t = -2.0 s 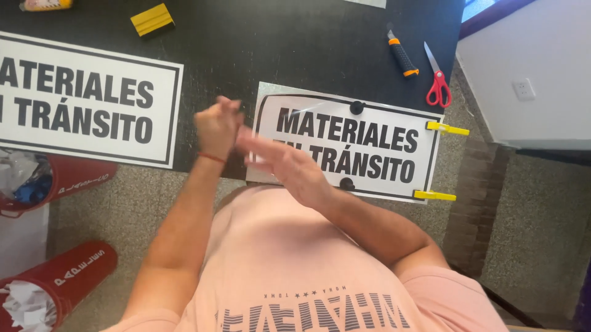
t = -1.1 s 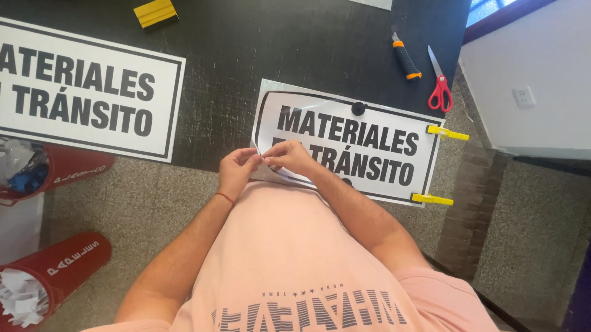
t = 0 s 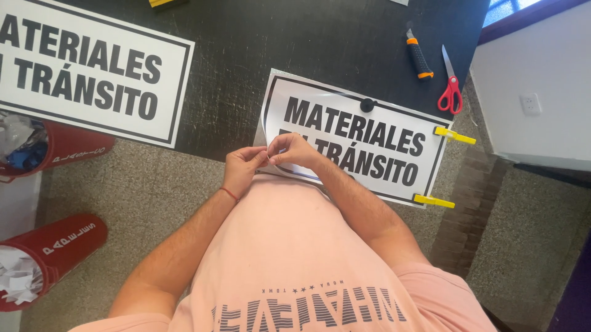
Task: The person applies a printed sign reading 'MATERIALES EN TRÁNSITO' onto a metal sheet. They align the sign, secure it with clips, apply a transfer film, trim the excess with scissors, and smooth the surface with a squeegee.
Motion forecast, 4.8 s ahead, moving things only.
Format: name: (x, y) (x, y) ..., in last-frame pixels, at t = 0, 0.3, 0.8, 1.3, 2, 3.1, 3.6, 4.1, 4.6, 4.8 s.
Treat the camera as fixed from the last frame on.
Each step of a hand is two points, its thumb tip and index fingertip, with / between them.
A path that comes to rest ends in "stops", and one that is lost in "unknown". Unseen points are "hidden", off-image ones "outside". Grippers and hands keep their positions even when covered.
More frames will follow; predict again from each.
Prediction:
left hand: (268, 151)/(267, 146) (269, 151)/(268, 146) (268, 151)/(267, 146) (265, 161)/(256, 142) (253, 154)/(254, 137) (252, 148)/(273, 89) (262, 148)/(275, 88) (261, 133)/(274, 77) (258, 131)/(275, 69) (259, 131)/(274, 67)
right hand: (266, 163)/(266, 153) (265, 161)/(266, 154) (265, 161)/(266, 154) (267, 160)/(264, 152) (270, 164)/(267, 159) (284, 159)/(274, 146) (292, 161)/(285, 147) (293, 161)/(285, 147) (296, 163)/(291, 148) (295, 163)/(291, 148)

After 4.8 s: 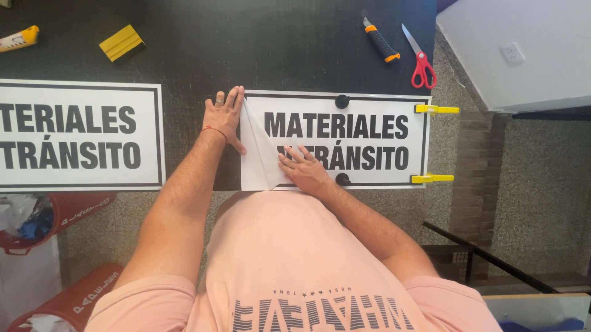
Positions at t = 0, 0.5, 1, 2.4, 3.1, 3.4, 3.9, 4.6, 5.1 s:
printed vinyl sign sheet: (336, 140) (337, 140) (337, 140) (352, 141) stops
left hand: (243, 154)/(242, 91) (243, 156)/(240, 94) (243, 157)/(250, 101) (244, 158)/(250, 110) (244, 156)/(250, 110) (244, 156)/(249, 110) (243, 156)/(250, 110) (251, 171)/(243, 153) (252, 181)/(246, 162)
right hand: (286, 175)/(279, 162) (287, 176)/(280, 164) (287, 180)/(282, 165) (293, 161)/(297, 131) (322, 159)/(324, 130) (329, 159)/(331, 131) (338, 154)/(339, 130) (418, 84)/(426, 74) (419, 84)/(423, 79)

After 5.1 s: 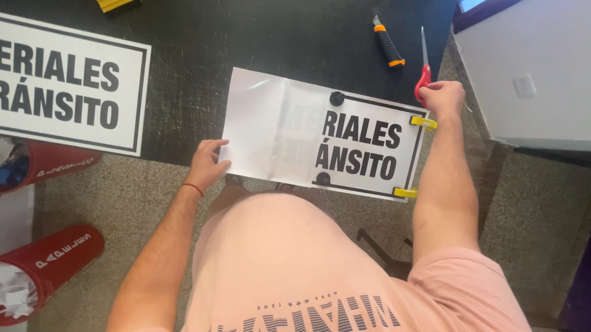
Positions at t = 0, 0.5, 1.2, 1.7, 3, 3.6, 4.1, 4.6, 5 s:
red-handled scissors: (426, 71) (268, 227) (252, 201) (252, 201) (245, 169) (249, 138) (252, 112) (270, 110) (291, 116)
left hand: (229, 162)/(227, 141) (230, 174)/(235, 143) (229, 173)/(229, 138) (225, 177)/(228, 125) (224, 177)/(227, 125) (222, 177)/(226, 124) (224, 172)/(231, 126) (243, 171)/(268, 127) (268, 153)/(264, 117)
right hand: (418, 94)/(423, 90) (272, 238)/(276, 239) (250, 205)/(252, 214) (249, 206)/(252, 214) (246, 167)/(249, 181) (249, 138)/(253, 153) (251, 111)/(254, 129) (264, 113)/(267, 129) (284, 125)/(285, 139)

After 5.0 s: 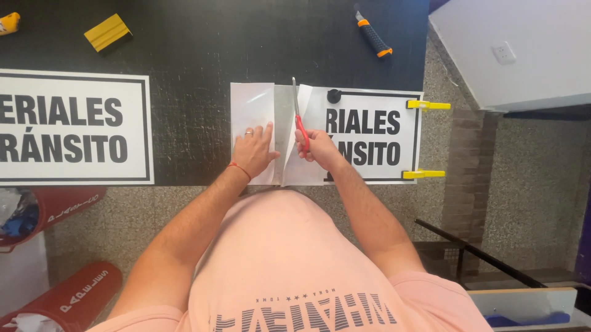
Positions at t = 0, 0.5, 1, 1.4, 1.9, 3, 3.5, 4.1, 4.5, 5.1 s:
printed vinyl sign sheet: (353, 136) (353, 136) (353, 136) (353, 136) (353, 136) (349, 135) (347, 136) (347, 136) (332, 138) (320, 135)
red-handled scissors: (299, 120) (289, 118) (288, 111) (287, 105) (386, 123) stops
white backing paper strip: (252, 129) (219, 103) hidden hidden hidden hidden hidden hidden hidden hidden
left hand: (279, 158)/(269, 125) (236, 133)/(225, 115) (281, 120)/(280, 109) (278, 156)/(279, 135) (276, 165)/(275, 130) (275, 166)/(275, 131) (274, 166)/(274, 132) (274, 168)/(274, 131) (248, 114)/(253, 111) (248, 129)/(248, 118)
right hand: (292, 129)/(294, 142) (287, 120)/(286, 136) (287, 113)/(284, 129) (288, 109)/(287, 125) (382, 140)/(393, 133) (317, 159)/(320, 118) (311, 164)/(316, 115) (297, 164)/(294, 125) (256, 161)/(252, 122) (213, 121)/(215, 102)

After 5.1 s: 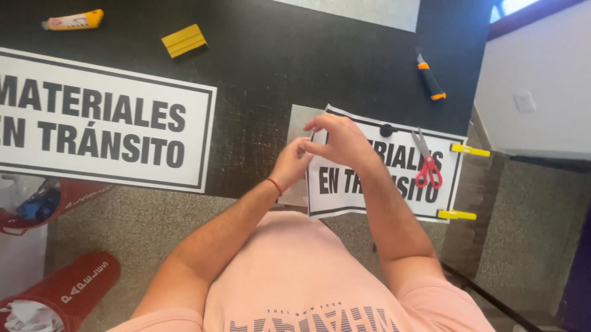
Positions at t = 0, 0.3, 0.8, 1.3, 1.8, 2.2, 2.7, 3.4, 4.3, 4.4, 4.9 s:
printed vinyl sign sheet: (383, 168) (381, 170) (378, 160) (383, 172) (397, 172) (397, 170) (395, 168) stops
yellow squeegee: (184, 41) (184, 41) (199, 47) (380, 114) (379, 168) (358, 159) (340, 157) (333, 147) (341, 136) (337, 151) (320, 211)
left hand: (315, 152)/(314, 140) (310, 153)/(308, 140) (283, 131)/(284, 120) (308, 155)/(313, 143) (309, 149)/(310, 136) (309, 148)/(310, 135) (312, 148)/(313, 136) (310, 150)/(306, 135) (312, 167)/(305, 150) (309, 166)/(303, 149) (302, 166)/(297, 149)
right hand: (301, 146)/(304, 127) (210, 69)/(207, 45) (210, 64)/(202, 42) (380, 123)/(374, 114) (376, 161)/(382, 166) (353, 155)/(361, 164) (338, 153)/(345, 158) (334, 153)/(327, 140) (341, 140)/(350, 137) (338, 154)/(346, 151) (324, 214)/(326, 206)

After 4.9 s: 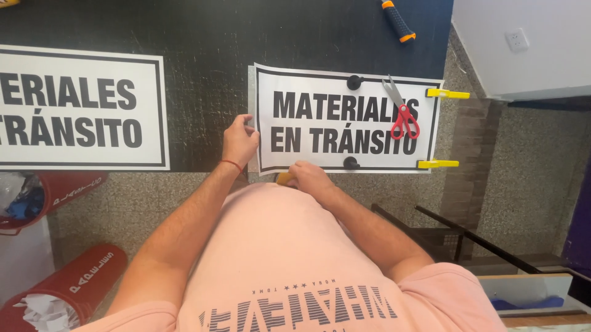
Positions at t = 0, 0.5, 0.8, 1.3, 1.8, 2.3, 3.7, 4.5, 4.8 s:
yellow squeegee: (286, 178) (283, 119) (269, 83) (280, 121) (260, 94) (270, 61) (270, 141) (259, 169) (263, 160)
left hand: (255, 133)/(249, 117) (251, 134)/(245, 119) (252, 132)/(246, 118) (251, 133)/(244, 121) (251, 136)/(244, 129) (254, 151)/(247, 144) (247, 163)/(242, 155) (240, 168)/(239, 160) (235, 169)/(235, 161)
right hand: (290, 180)/(292, 172) (290, 123)/(278, 115) (277, 90)/(265, 80) (292, 119)/(275, 113) (269, 97)/(253, 89) (274, 65)/(274, 59) (262, 146)/(273, 148) (255, 167)/(266, 168) (256, 157)/(268, 162)

